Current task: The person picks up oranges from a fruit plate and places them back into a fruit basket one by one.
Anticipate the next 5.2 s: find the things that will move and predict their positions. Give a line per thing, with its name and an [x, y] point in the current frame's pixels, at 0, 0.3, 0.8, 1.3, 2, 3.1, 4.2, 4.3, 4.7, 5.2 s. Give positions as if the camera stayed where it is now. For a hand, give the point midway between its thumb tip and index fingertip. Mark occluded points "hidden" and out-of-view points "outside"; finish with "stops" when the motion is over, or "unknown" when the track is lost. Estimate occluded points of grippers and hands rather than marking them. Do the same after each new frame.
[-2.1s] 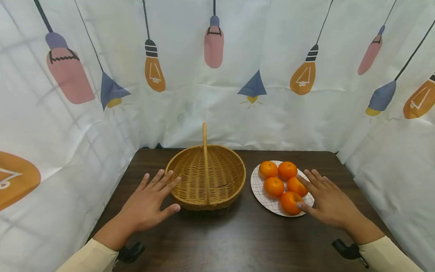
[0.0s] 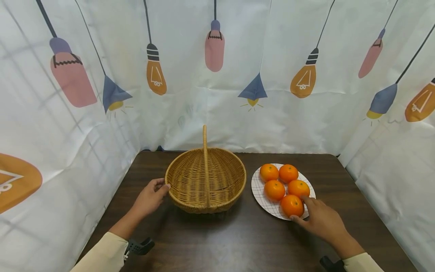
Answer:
orange: [292, 206] [292, 206] [292, 206] [295, 206] [290, 194] [271, 183] [257, 177] [256, 176] [251, 174] [243, 173]
right hand: [292, 210] [291, 211] [290, 210] [293, 209] [287, 198] [268, 185] [253, 178] [251, 177] [246, 175] [238, 174]

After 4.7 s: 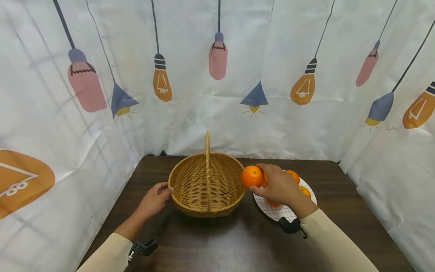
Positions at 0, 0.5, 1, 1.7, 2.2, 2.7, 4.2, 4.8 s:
orange: [252, 177] [245, 177] [235, 180] [227, 183] [223, 185] [222, 188] [215, 191] [207, 188]
right hand: [248, 178] [240, 177] [230, 180] [221, 184] [216, 187] [215, 190] [219, 187] [229, 185]

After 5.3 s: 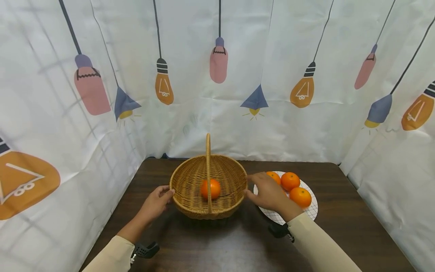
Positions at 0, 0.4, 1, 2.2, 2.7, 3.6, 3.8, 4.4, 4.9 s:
orange: [277, 196] [277, 196] [277, 196] [275, 197] [274, 197] [273, 197] [272, 194] [270, 190] [268, 187]
right hand: [239, 188] [246, 190] [260, 191] [272, 196] [269, 199] [268, 198] [267, 196] [265, 191] [262, 188]

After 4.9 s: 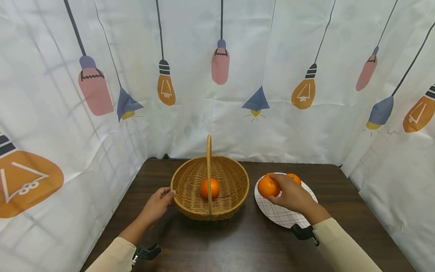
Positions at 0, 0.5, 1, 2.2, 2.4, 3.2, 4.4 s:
orange: [268, 187] [266, 184] [260, 180] [240, 179] [236, 181] [226, 191] [221, 200]
right hand: [263, 189] [260, 185] [255, 181] [234, 180] [230, 182] [219, 191] [219, 193]

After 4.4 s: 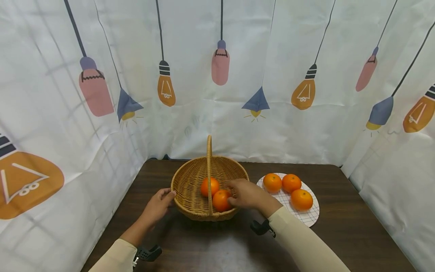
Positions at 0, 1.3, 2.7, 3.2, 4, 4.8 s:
right hand: [220, 194] [244, 192] [271, 194] [281, 196] [292, 197] [298, 199]

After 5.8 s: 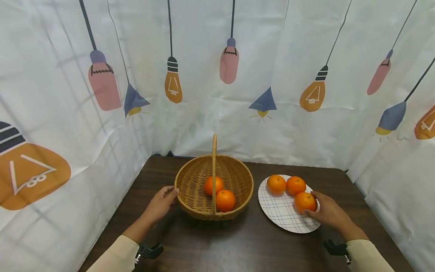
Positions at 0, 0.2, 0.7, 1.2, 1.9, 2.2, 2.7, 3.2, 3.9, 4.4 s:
orange: [305, 203] [305, 203] [305, 204] [304, 204] [300, 196] [297, 193] [291, 187] [285, 184] [274, 179] [267, 176]
right hand: [303, 205] [302, 205] [302, 206] [301, 206] [297, 198] [293, 194] [287, 189] [281, 185] [271, 180] [262, 178]

